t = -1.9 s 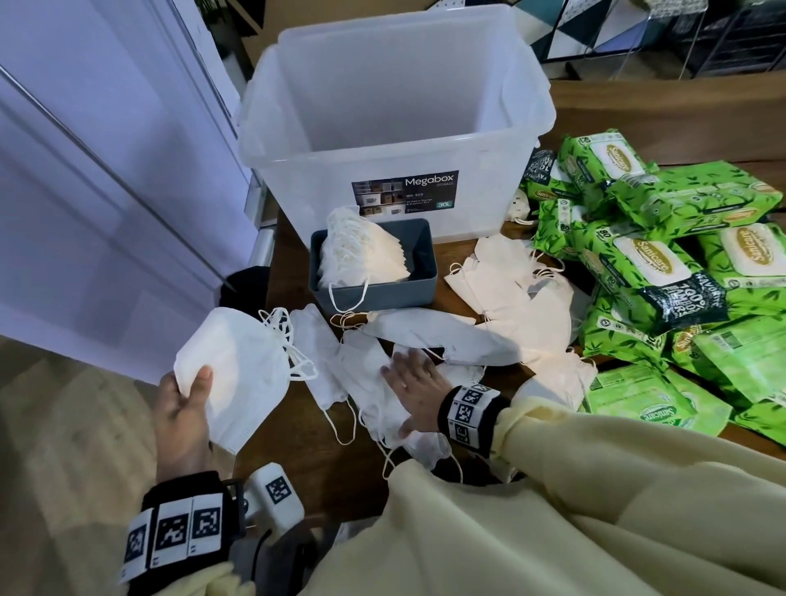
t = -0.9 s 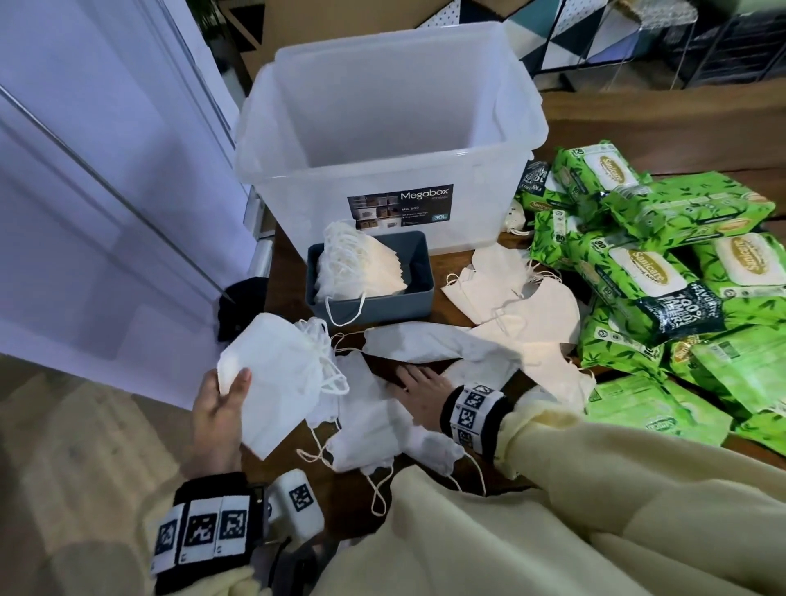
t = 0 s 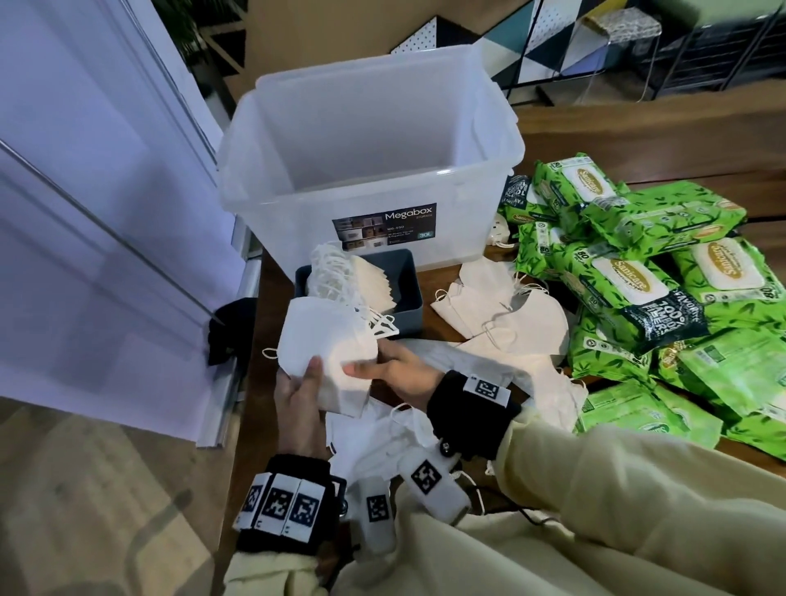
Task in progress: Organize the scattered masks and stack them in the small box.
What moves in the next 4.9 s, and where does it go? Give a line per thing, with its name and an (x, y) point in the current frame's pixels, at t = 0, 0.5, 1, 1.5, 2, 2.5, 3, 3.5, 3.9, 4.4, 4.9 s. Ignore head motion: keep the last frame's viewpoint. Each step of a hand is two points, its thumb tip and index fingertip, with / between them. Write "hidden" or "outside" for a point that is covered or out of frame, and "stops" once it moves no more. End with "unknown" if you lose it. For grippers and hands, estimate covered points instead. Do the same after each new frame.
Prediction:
stack of white cone-fold masks: (327, 350) (324, 367) (331, 363) (335, 363) (340, 334) (336, 277) (371, 271) (357, 283) (341, 288) stops
left hand: (322, 356)/(316, 343) (310, 372)/(305, 360) (317, 363)/(305, 347) (319, 368)/(314, 351) (329, 342)/(324, 329) (311, 298)/(301, 274) (303, 367)/(322, 372) (315, 304)/(325, 302) (325, 277)/(325, 280) (291, 286)/(288, 278) (320, 307)/(292, 290)
right hand: (342, 371)/(338, 355) (379, 316)/(384, 313) (354, 342)/(361, 311) (394, 317)/(397, 291) (374, 371)/(372, 354) (372, 296)/(364, 260) (400, 282)/(388, 250) (382, 301)/(377, 276) (383, 308)/(368, 282) (357, 313)/(366, 281) (351, 322)/(371, 272)

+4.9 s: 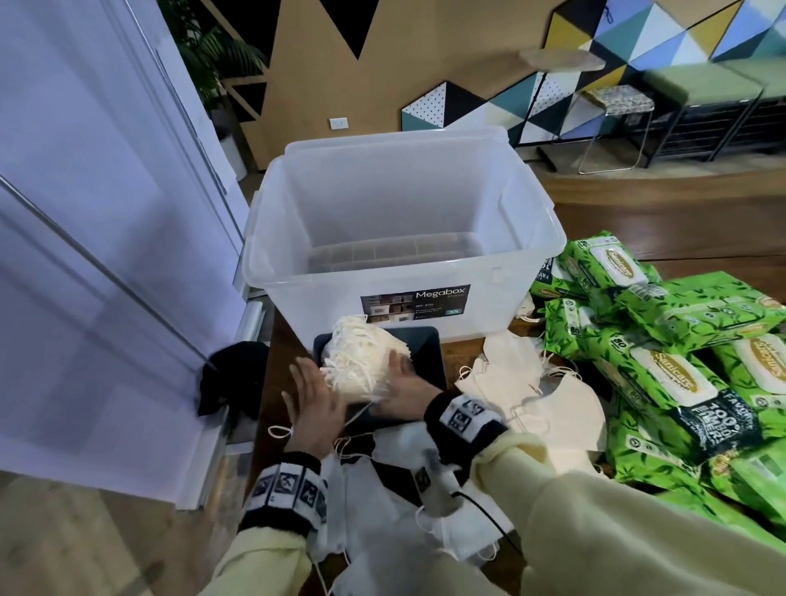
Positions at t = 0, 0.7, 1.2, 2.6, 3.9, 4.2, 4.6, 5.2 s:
stack of long white masks: hidden hidden (414, 548) (380, 528) (316, 537) (331, 534) (287, 556) (315, 554)
long white mask: (370, 502) (370, 502) (370, 502) hidden hidden hidden (374, 533) (373, 492)
left hand: (340, 388)/(309, 364) (331, 491)/(344, 472) (380, 551)/(366, 545) (362, 503)/(372, 495) (296, 537)/(293, 523) (296, 511)/(309, 511) (273, 541)/(261, 535) (305, 540)/(308, 527)
right hand: (373, 407)/(395, 349) (459, 435)/(425, 422) (506, 535)/(461, 466) (390, 522)/(407, 506) (351, 501)/(359, 471) (365, 542)/(366, 499) (378, 518)/(400, 472) (369, 477)/(378, 448)

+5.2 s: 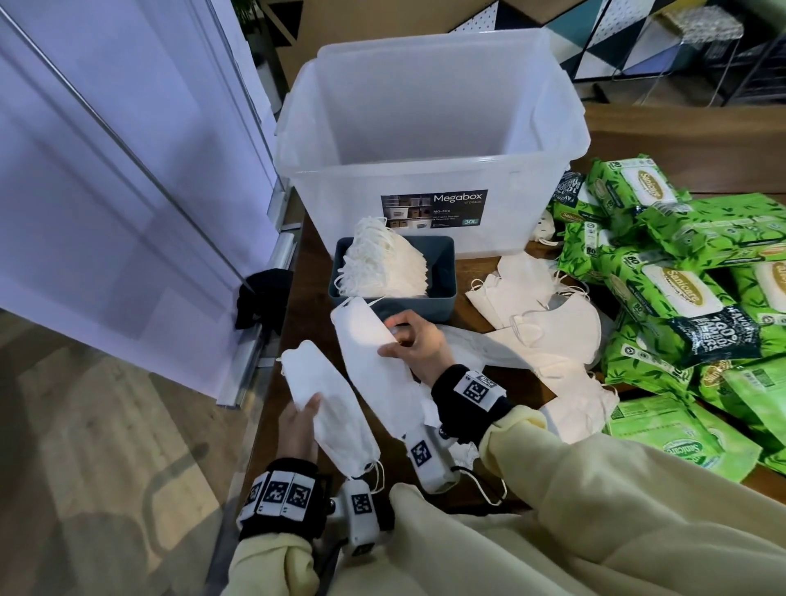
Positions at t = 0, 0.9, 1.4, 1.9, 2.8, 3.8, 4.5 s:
stack of long white masks: (329, 409) (316, 408) (347, 405) (365, 398) (353, 409) (384, 380) (373, 386)
long white mask: hidden (423, 417) (425, 398) (424, 372) hidden hidden hidden
long white mask: (473, 347) (473, 347) (473, 347) (473, 347) (434, 346) (403, 367) hidden
left hand: (321, 396)/(324, 390) (305, 395)/(312, 393) (335, 397)/(331, 393) (354, 391)/(352, 383) (344, 395)/(344, 392) (356, 371)/(370, 371) (362, 370)/(365, 377)
right hand: (377, 349)/(387, 327) (426, 409)/(435, 390) (449, 414)/(454, 371) (431, 378)/(441, 348) (451, 350)/(459, 315) (411, 348)/(410, 346) (381, 400)/(386, 359)

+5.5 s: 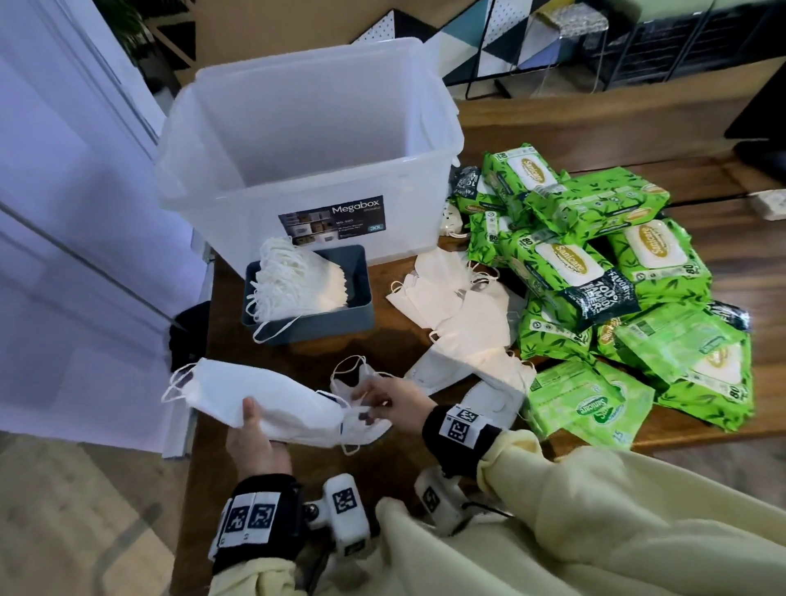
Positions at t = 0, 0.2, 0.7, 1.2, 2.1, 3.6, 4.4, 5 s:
stack of long white masks: (270, 402) (285, 396) (323, 389) (333, 390) (377, 377) (349, 389) (329, 391) (356, 400)
long white mask: (494, 402) (488, 409) (475, 427) (450, 354) (379, 367) hidden hidden hidden
long white mask: hidden hidden hidden hidden hidden hidden (435, 242) (359, 312)
left hand: (257, 393)/(254, 392) (269, 387)/(268, 384) (309, 377)/(307, 371) (320, 372)/(319, 366) (341, 354)/(361, 356) (349, 375)/(342, 363) (324, 375)/(320, 365) (346, 373)/(350, 364)
right hand: (367, 411)/(353, 393) (398, 417)/(383, 398) (488, 418)/(462, 385) (452, 345)/(454, 339) (401, 360)/(384, 357) (366, 330)/(350, 297) (435, 240)/(446, 223) (366, 312)/(360, 290)

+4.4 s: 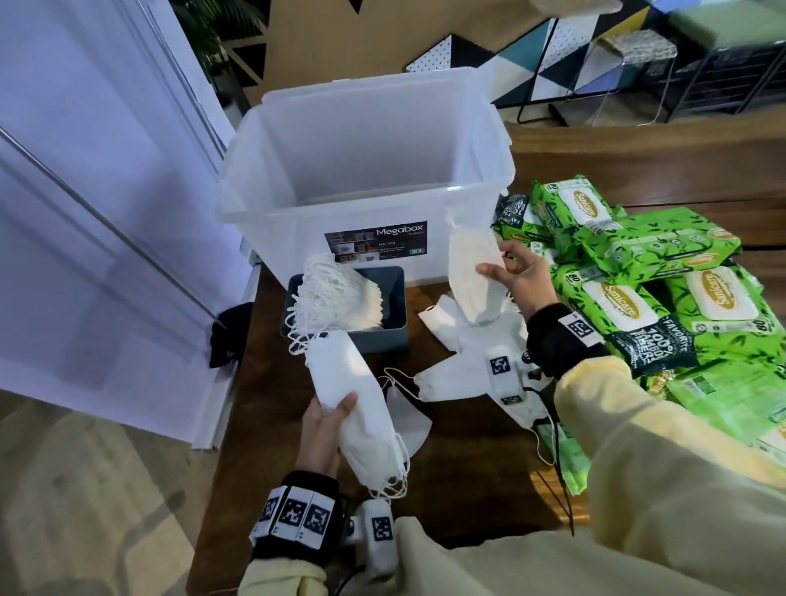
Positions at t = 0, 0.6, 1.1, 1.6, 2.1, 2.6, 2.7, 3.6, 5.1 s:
stack of long white masks: (356, 412) (382, 424) (381, 416) (372, 422) (336, 412) (334, 401) (333, 400) (374, 403) (381, 408)
long white mask: (476, 273) (395, 339) (381, 411) hidden hidden hidden hidden hidden hidden
long white mask: (454, 377) (454, 377) (454, 377) (454, 377) (447, 382) (452, 355) (462, 348) (377, 398) hidden
long white mask: hidden hidden hidden hidden hidden hidden hidden (518, 400) (478, 360)
left hand: (353, 395)/(350, 384) (375, 396)/(380, 387) (357, 396)/(383, 391) (357, 393)/(368, 396) (322, 390)/(330, 386) (320, 377)/(329, 374) (321, 376)/(329, 373) (367, 379)/(369, 379) (374, 377)/(380, 376)
right hand: (477, 271)/(490, 255) (401, 340)/(397, 316) (401, 423)/(376, 431) (423, 402)/(385, 405) (458, 397)/(431, 360) (453, 349)/(444, 344) (461, 323)/(455, 322) (373, 360)/(387, 346) (490, 396)/(479, 396)

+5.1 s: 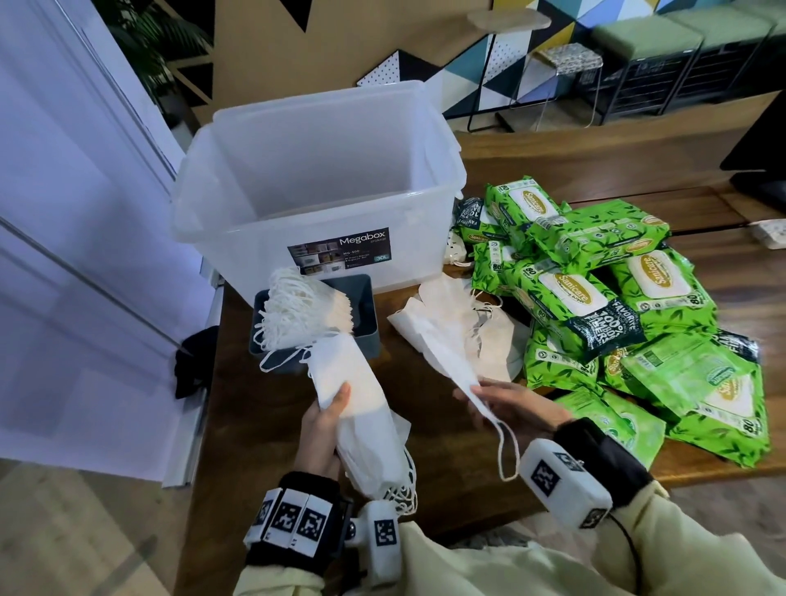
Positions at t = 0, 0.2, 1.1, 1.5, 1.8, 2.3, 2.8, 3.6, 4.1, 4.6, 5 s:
stack of long white masks: (359, 414) (366, 409) (385, 404) (365, 403) (357, 384) (300, 370) (242, 357) (280, 347) (342, 294) (367, 295) (316, 313)
long white mask: (448, 356) (439, 369) (387, 400) hidden hidden hidden hidden hidden hidden hidden hidden
left hand: (349, 384)/(356, 383) (358, 378)/(365, 375) (344, 362)/(379, 360) (364, 375)/(363, 365) (354, 359)/(353, 351) (296, 347)/(290, 342) (228, 339)/(220, 333) (267, 328)/(261, 316) (303, 350)/(301, 337) (270, 345)/(278, 350) (279, 316)/(289, 306)
right hand: (463, 388)/(452, 390) (453, 403)/(440, 391) (388, 354)/(376, 364) (380, 347)/(359, 327) (342, 382)/(354, 332) (339, 433)/(341, 386) (377, 382)/(371, 367) (367, 346)/(364, 318) (341, 315)/(333, 278) (362, 314)/(367, 285) (344, 319)/(331, 292)

